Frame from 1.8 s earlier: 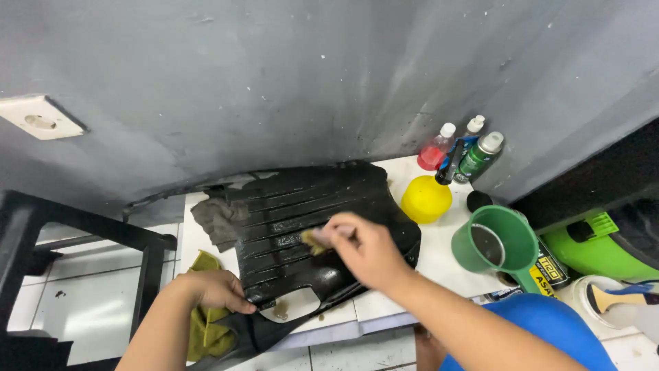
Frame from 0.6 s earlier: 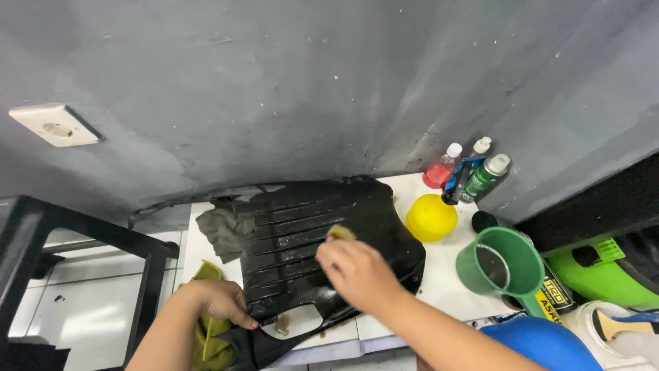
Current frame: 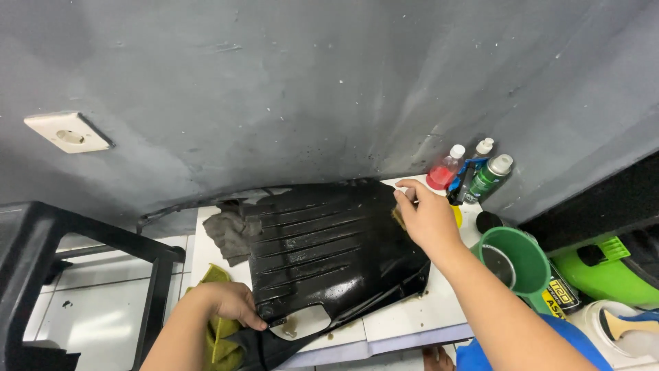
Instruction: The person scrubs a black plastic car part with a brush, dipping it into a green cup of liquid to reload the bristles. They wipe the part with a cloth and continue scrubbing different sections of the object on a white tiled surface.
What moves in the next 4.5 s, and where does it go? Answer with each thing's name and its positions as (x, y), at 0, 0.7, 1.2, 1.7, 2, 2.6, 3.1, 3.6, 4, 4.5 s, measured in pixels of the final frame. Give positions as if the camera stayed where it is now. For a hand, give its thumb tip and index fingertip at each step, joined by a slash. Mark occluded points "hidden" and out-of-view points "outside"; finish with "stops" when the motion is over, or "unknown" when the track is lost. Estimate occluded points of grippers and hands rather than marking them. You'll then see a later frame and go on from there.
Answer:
black ribbed plastic vehicle panel: (332, 261) (329, 261) (335, 244) (323, 263) (327, 262) (323, 265) (330, 261) (328, 260) (322, 265) (328, 260)
small paintbrush with pink handle: (406, 201) (369, 201) (295, 244) (328, 226) (361, 205) (299, 223) (338, 188) (339, 187) (292, 203) (359, 175)
left hand: (265, 330)/(250, 325) (265, 328)/(254, 322) (262, 331)/(265, 311) (261, 330)/(270, 304) (261, 329)/(262, 309) (263, 329)/(264, 317) (265, 330)/(259, 314) (268, 328)/(256, 308) (265, 331)/(268, 313) (266, 329)/(251, 314)
right hand: (400, 193)/(397, 189) (375, 190)/(374, 191) (296, 263)/(293, 254) (327, 237)/(324, 229) (369, 181)/(368, 182) (302, 220)/(298, 220) (337, 189)/(333, 189) (350, 159)/(351, 161) (287, 218)/(285, 216) (363, 156)/(363, 156)

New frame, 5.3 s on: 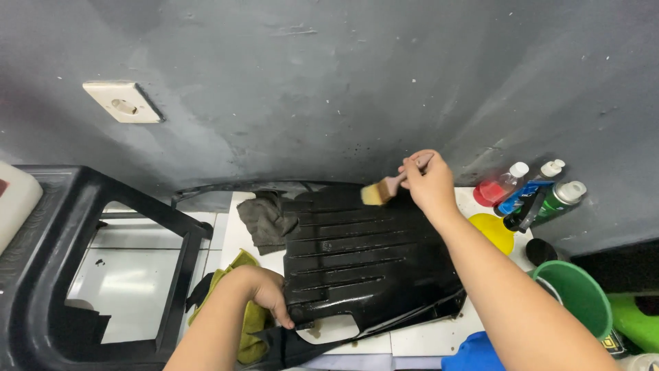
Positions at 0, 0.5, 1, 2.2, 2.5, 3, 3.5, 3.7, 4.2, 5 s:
small paintbrush with pink handle: (389, 185) (338, 214) (413, 206) (381, 280) (420, 210) (400, 286) (396, 292) (402, 283) (411, 194) (415, 191)
left hand: (291, 329)/(275, 313) (287, 330)/(280, 309) (288, 327)/(283, 303) (287, 329)/(273, 306) (286, 327)/(278, 308) (284, 326)/(281, 306) (284, 326)/(273, 298) (283, 326)/(274, 303) stops
right hand: (408, 159)/(409, 163) (343, 210)/(343, 208) (404, 212)/(401, 210) (384, 297)/(395, 301) (423, 218)/(416, 213) (397, 288)/(392, 290) (389, 320)/(383, 316) (395, 279)/(392, 280) (406, 190)/(403, 190) (390, 182)/(389, 182)

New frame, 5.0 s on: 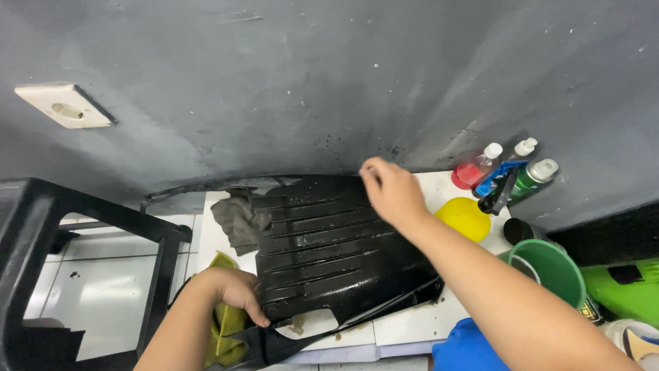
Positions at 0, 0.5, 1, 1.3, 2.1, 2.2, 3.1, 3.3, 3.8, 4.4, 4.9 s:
small paintbrush with pink handle: (389, 179) (392, 176) (376, 232) (428, 208) (400, 189) (395, 187) (409, 215) (379, 244) (415, 237) (417, 247) (397, 248)
left hand: (266, 326)/(254, 306) (267, 325)/(262, 310) (265, 326)/(267, 307) (264, 323)/(265, 309) (266, 320)/(261, 313) (267, 321)/(262, 314) (264, 325)/(266, 305) (266, 321)/(259, 305) (266, 328)/(263, 313) (256, 348)/(249, 321) (271, 336)/(256, 351)
right hand: (364, 172)/(363, 171) (386, 175)/(385, 174) (384, 225)/(380, 225) (431, 200)/(428, 202) (414, 175)/(415, 169) (407, 174)/(406, 172) (419, 212)/(417, 213) (375, 256)/(375, 250) (418, 237)/(419, 234) (425, 240)/(423, 237) (402, 238)/(402, 232)

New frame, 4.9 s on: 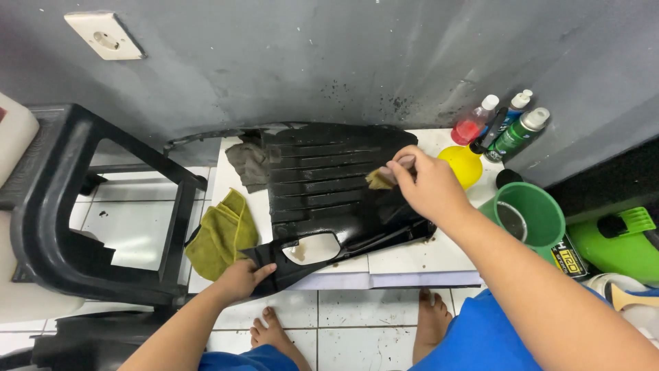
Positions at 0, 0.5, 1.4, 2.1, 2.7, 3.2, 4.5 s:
black ribbed plastic vehicle panel: (340, 198) (340, 181) (354, 141) (359, 147) stops
small paintbrush with pink handle: (389, 174) (369, 155) (409, 126) (432, 147) (433, 145) (413, 146) (424, 173)
left hand: (275, 266)/(261, 281) (244, 236)/(245, 252) (249, 174)/(246, 186) (256, 176)/(254, 186) (249, 176)/(246, 183) (256, 176)/(253, 184) (257, 177)/(255, 180)
right hand: (394, 164)/(395, 161) (379, 149)/(378, 147) (438, 106)/(436, 113) (466, 120)/(466, 122) (454, 131)/(454, 129) (433, 128)/(434, 127) (413, 176)/(413, 173)

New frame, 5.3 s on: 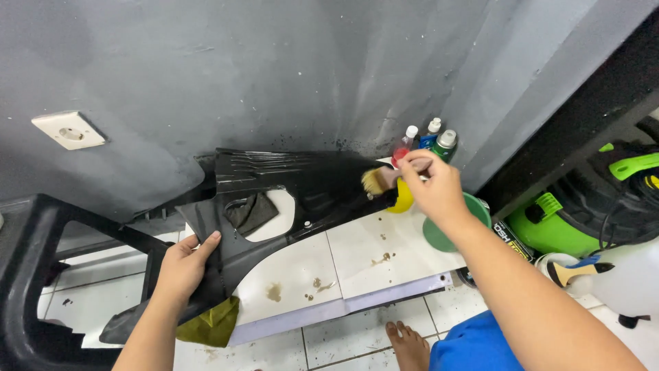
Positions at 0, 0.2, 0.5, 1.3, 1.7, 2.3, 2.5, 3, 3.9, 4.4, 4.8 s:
small paintbrush with pink handle: (389, 176) (410, 168) (388, 188) (326, 221) (359, 193) (386, 190) (405, 179) (381, 195) (412, 179) (374, 188) (306, 229)
left hand: (219, 233)/(218, 238) (218, 233)/(224, 241) (218, 233)/(224, 241) (225, 235)/(224, 239) (227, 232)/(228, 238) (224, 231)/(221, 234) (223, 229)/(221, 234) (219, 233)/(222, 242) (219, 233)/(216, 238) (241, 241)/(229, 234) (219, 232)/(225, 245)
right hand: (402, 165)/(402, 161) (420, 156)/(419, 159) (395, 173)/(397, 179) (333, 215)/(331, 214) (356, 190)/(358, 190) (398, 180)/(398, 173) (407, 174)/(405, 170) (392, 181)/(390, 179) (422, 162)/(420, 160) (375, 178)/(373, 174) (312, 222)/(311, 219)

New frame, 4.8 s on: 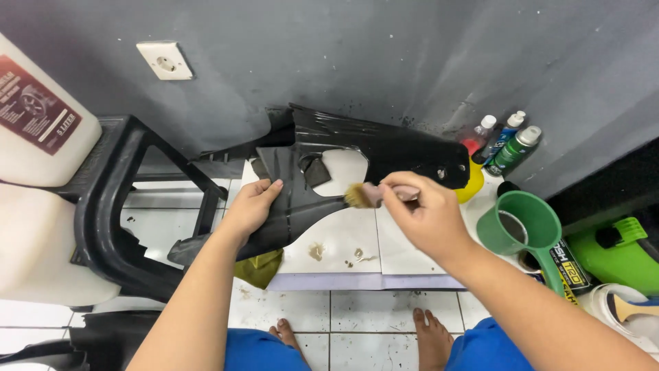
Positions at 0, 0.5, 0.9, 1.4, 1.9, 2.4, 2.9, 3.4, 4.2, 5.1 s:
black ribbed plastic vehicle panel: (377, 157) (376, 155) (378, 152) (374, 150) (370, 147) (368, 146) (374, 147) (374, 150) (370, 179) (345, 182)
small paintbrush with pink handle: (375, 194) (333, 205) (312, 210) (308, 168) (301, 156) (313, 178) (310, 195) (289, 197) (335, 147) (325, 151)
left hand: (276, 185)/(279, 198) (286, 184)/(293, 194) (282, 210)/(281, 181) (291, 228)/(288, 183) (299, 233)/(296, 180) (300, 230)/(294, 181) (259, 166)/(280, 176) (242, 167)/(280, 172) (298, 214)/(284, 177) (261, 203)/(264, 207)
right hand: (382, 189)/(382, 185) (337, 200)/(337, 196) (322, 206)/(322, 202) (319, 176)/(317, 173) (311, 167)/(307, 166) (330, 170)/(328, 167) (325, 185)/(321, 182) (302, 206)/(294, 204) (357, 139)/(356, 137) (336, 143)/(334, 141)

